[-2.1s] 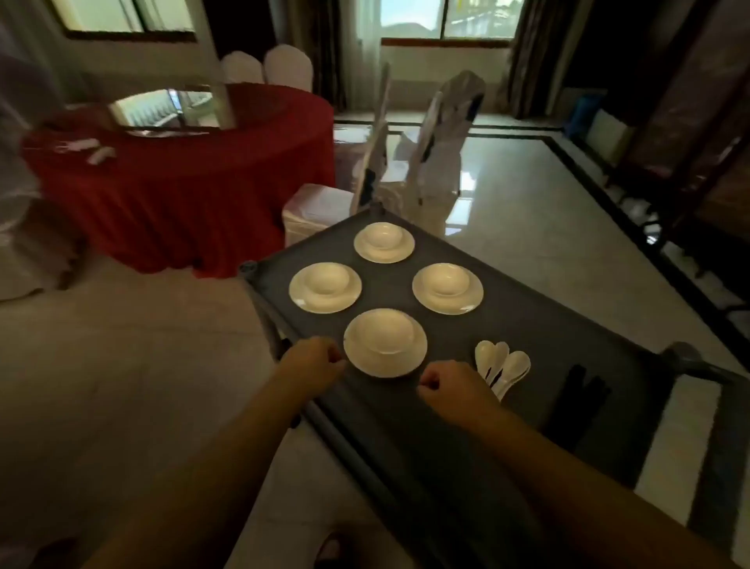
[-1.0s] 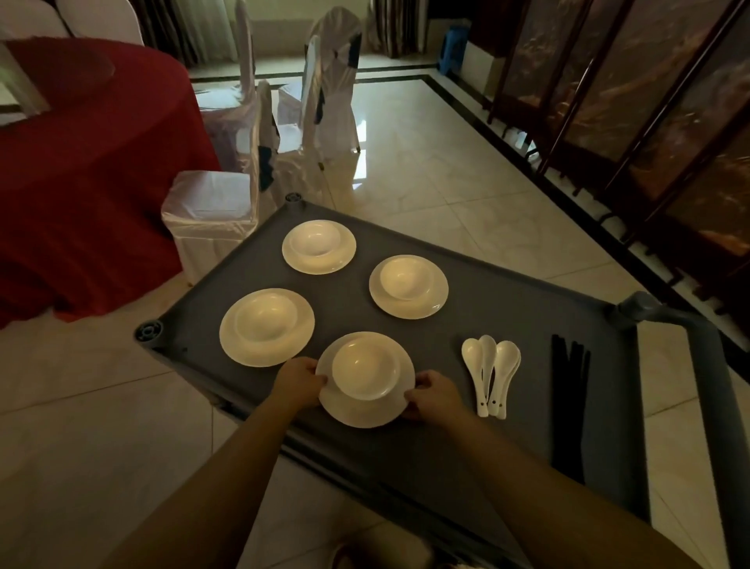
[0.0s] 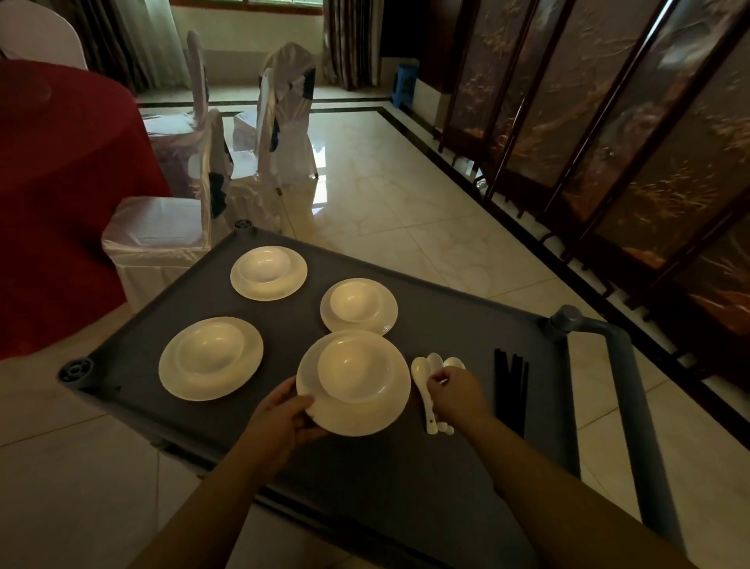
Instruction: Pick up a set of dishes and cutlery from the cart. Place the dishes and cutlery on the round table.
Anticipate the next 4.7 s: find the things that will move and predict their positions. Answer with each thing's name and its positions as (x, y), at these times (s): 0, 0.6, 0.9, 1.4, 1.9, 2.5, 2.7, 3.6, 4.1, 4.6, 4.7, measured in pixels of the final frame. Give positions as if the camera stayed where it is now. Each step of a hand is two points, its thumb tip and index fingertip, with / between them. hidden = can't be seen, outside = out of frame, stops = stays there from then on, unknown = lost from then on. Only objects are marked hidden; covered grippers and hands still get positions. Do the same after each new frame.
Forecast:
white plate with bowl: (354, 379) (338, 386) (339, 386) (378, 373) (384, 373) (380, 371) (386, 370) (243, 497) hidden hidden hidden
white ceramic spoon: (423, 385) (417, 384) (419, 364) (510, 379) (511, 408) (501, 410) (511, 401) (347, 382) outside hidden hidden
pair of black chopsticks: hidden hidden hidden hidden hidden (500, 384) (508, 373) (318, 351) outside hidden hidden
left hand: (312, 402)/(311, 379) (294, 415)/(290, 390) (295, 415)/(293, 390) (338, 397)/(337, 374) (345, 397)/(343, 372) (339, 396)/(338, 373) (345, 395)/(343, 372) outside unknown
right hand: (434, 383)/(432, 387) (413, 410)/(426, 405) (416, 394)/(421, 396) (508, 414)/(513, 411) (502, 442)/(521, 438) (509, 438)/(514, 443) (516, 428)/(518, 436) (352, 410)/(354, 427) outside unknown

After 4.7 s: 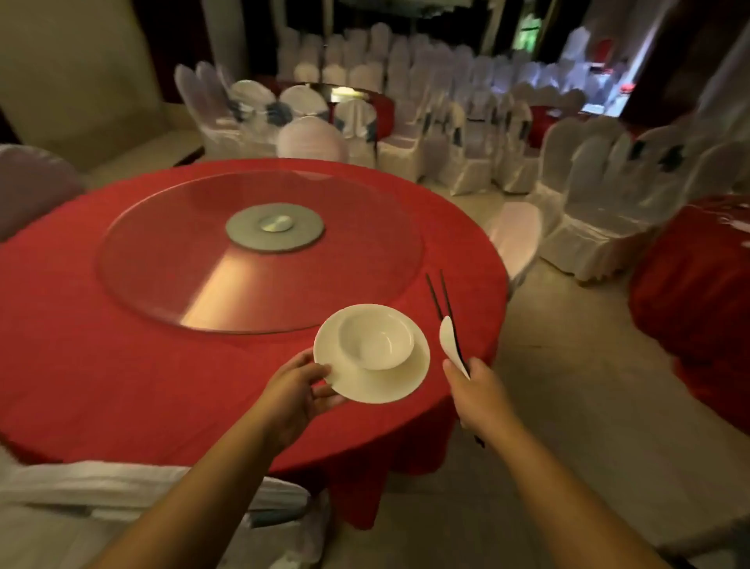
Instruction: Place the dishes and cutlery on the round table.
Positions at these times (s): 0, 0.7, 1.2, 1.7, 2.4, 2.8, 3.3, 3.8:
white plate with bowl: (373, 350) (243, 340) (209, 364) (212, 387) (217, 395) (218, 393) (220, 396) (204, 383)
white ceramic spoon: (451, 344) (300, 302) (260, 339) (259, 365) (268, 381) (273, 375) (265, 370) (264, 358)
pair of black chopsticks: (445, 312) (284, 283) (253, 320) (253, 345) (263, 360) (268, 355) (259, 350) (255, 365)
left hand: (330, 374)/(337, 353) (198, 370)/(202, 354) (164, 368)/(173, 370) (172, 394)/(181, 393) (179, 404)/(183, 392) (183, 380)/(180, 387) (187, 394)/(197, 387) (222, 392)/(216, 408)
right hand: (448, 358)/(449, 375) (292, 335)/(296, 337) (249, 367)/(254, 370) (249, 391)/(248, 394) (263, 394)/(255, 404) (264, 389)/(258, 397) (256, 384)/(249, 392) (248, 366)/(237, 375)

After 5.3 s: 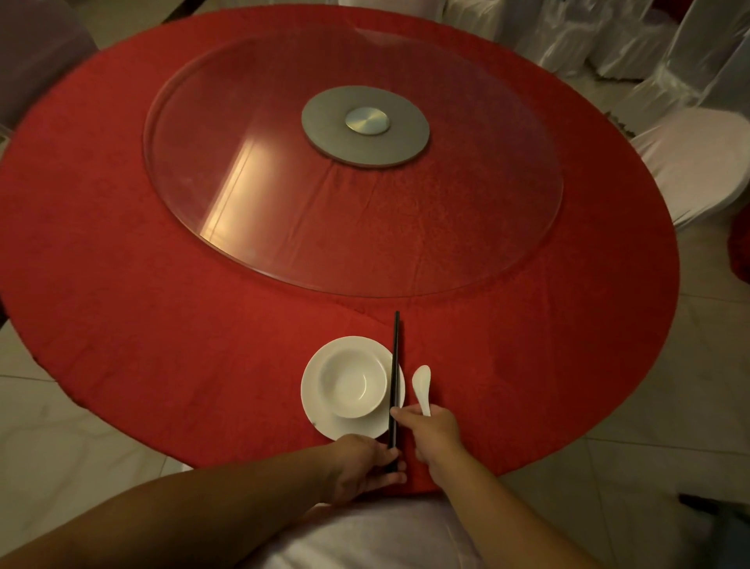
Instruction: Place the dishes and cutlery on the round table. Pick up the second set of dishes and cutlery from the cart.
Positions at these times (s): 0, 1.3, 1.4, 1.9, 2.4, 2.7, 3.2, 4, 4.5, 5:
white ceramic spoon: (422, 386) (368, 375) (362, 381) (353, 387) (357, 385) (365, 387) hidden hidden hidden hidden
left hand: (396, 459)/(403, 462) (313, 385)/(309, 385) (319, 385)/(314, 375) (322, 402)/(323, 380) (322, 400)/(321, 382) (327, 366)/(323, 358) (590, 413)/(581, 404) outside outside outside
right hand: (393, 412)/(401, 418) (393, 379)/(391, 384) (386, 383)/(387, 388) (377, 387)/(383, 383) (376, 383)/(386, 373) (412, 377)/(419, 375) (635, 456)/(639, 459) outside outside outside

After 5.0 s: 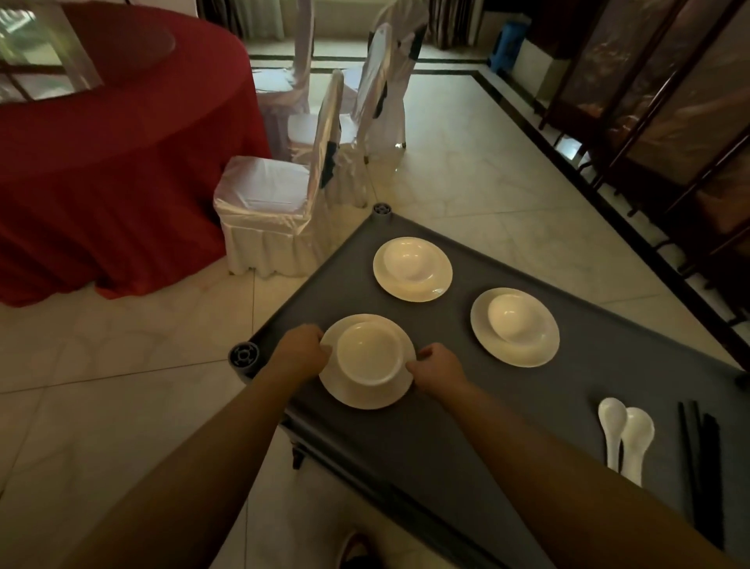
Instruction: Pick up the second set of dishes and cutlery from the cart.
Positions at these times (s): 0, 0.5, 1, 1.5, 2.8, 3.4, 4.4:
white plate with bowl: (367, 359) (387, 355) (500, 361) (577, 393) (580, 400) (604, 408) (571, 396)
white ceramic spoon: (635, 440) (635, 440) (635, 440) (635, 440) (647, 443) (691, 462) (671, 409)
pair of black chopsticks: hidden hidden hidden hidden hidden (707, 436) (688, 436)
left hand: (326, 347)/(325, 347) (342, 349)/(342, 339) (459, 359)/(454, 338) (538, 394)/(528, 363) (546, 403)/(538, 372) (565, 406)/(566, 377) (532, 406)/(520, 376)
right hand: (410, 368)/(418, 360) (433, 375)/(431, 363) (561, 383)/(552, 365) (670, 420)/(657, 425) (649, 472)/(648, 478) (685, 495)/(708, 499) (676, 439)/(675, 461)

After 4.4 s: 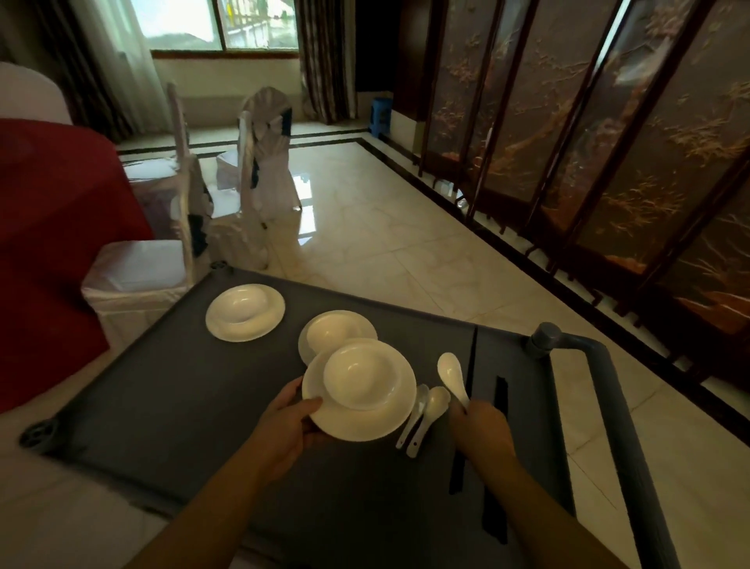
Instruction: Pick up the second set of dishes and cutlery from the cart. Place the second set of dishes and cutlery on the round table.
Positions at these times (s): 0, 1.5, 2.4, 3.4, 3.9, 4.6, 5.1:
white plate with bowl: (360, 386) outside hidden hidden hidden hidden hidden
white ceramic spoon: (452, 378) outside hidden hidden hidden hidden hidden
pair of black chopsticks: (468, 397) outside hidden hidden hidden hidden hidden
left hand: (318, 402)/(315, 380) outside unknown
right hand: (451, 400)/(454, 420) outside unknown

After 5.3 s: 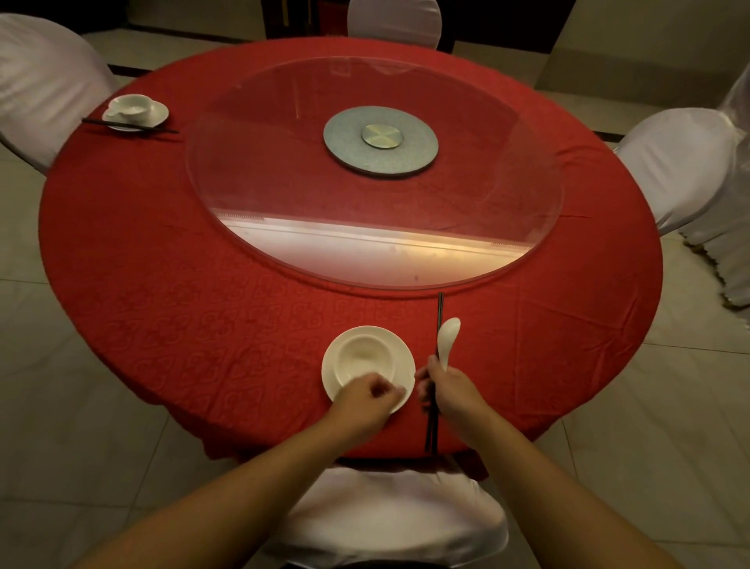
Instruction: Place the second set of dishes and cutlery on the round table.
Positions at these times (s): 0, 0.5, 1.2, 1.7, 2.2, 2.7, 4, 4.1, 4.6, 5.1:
white ceramic spoon: (446, 341) (440, 339) (421, 376) (420, 376) (440, 362) (429, 347) (376, 362) (374, 362) (374, 361) hidden
pair of black chopsticks: (436, 370) (424, 363) (409, 369) (405, 370) (411, 372) stops
left hand: (402, 386)/(395, 394) (421, 427)/(428, 430) (417, 431)/(427, 433) (417, 431)/(423, 431) (329, 389)/(322, 392) (329, 373)/(329, 363) (335, 371)/(334, 361) (336, 370)/(334, 360) (336, 364)/(329, 360) (224, 421)/(217, 422)
right hand: (431, 357)/(414, 380) (428, 349)/(405, 363) (401, 405)/(408, 412) (402, 401)/(409, 410) (417, 380)/(426, 389) (405, 373)/(417, 377) (384, 362)/(399, 362) (384, 361)/(399, 359) (390, 359)/(401, 351) (295, 378)/(295, 367)

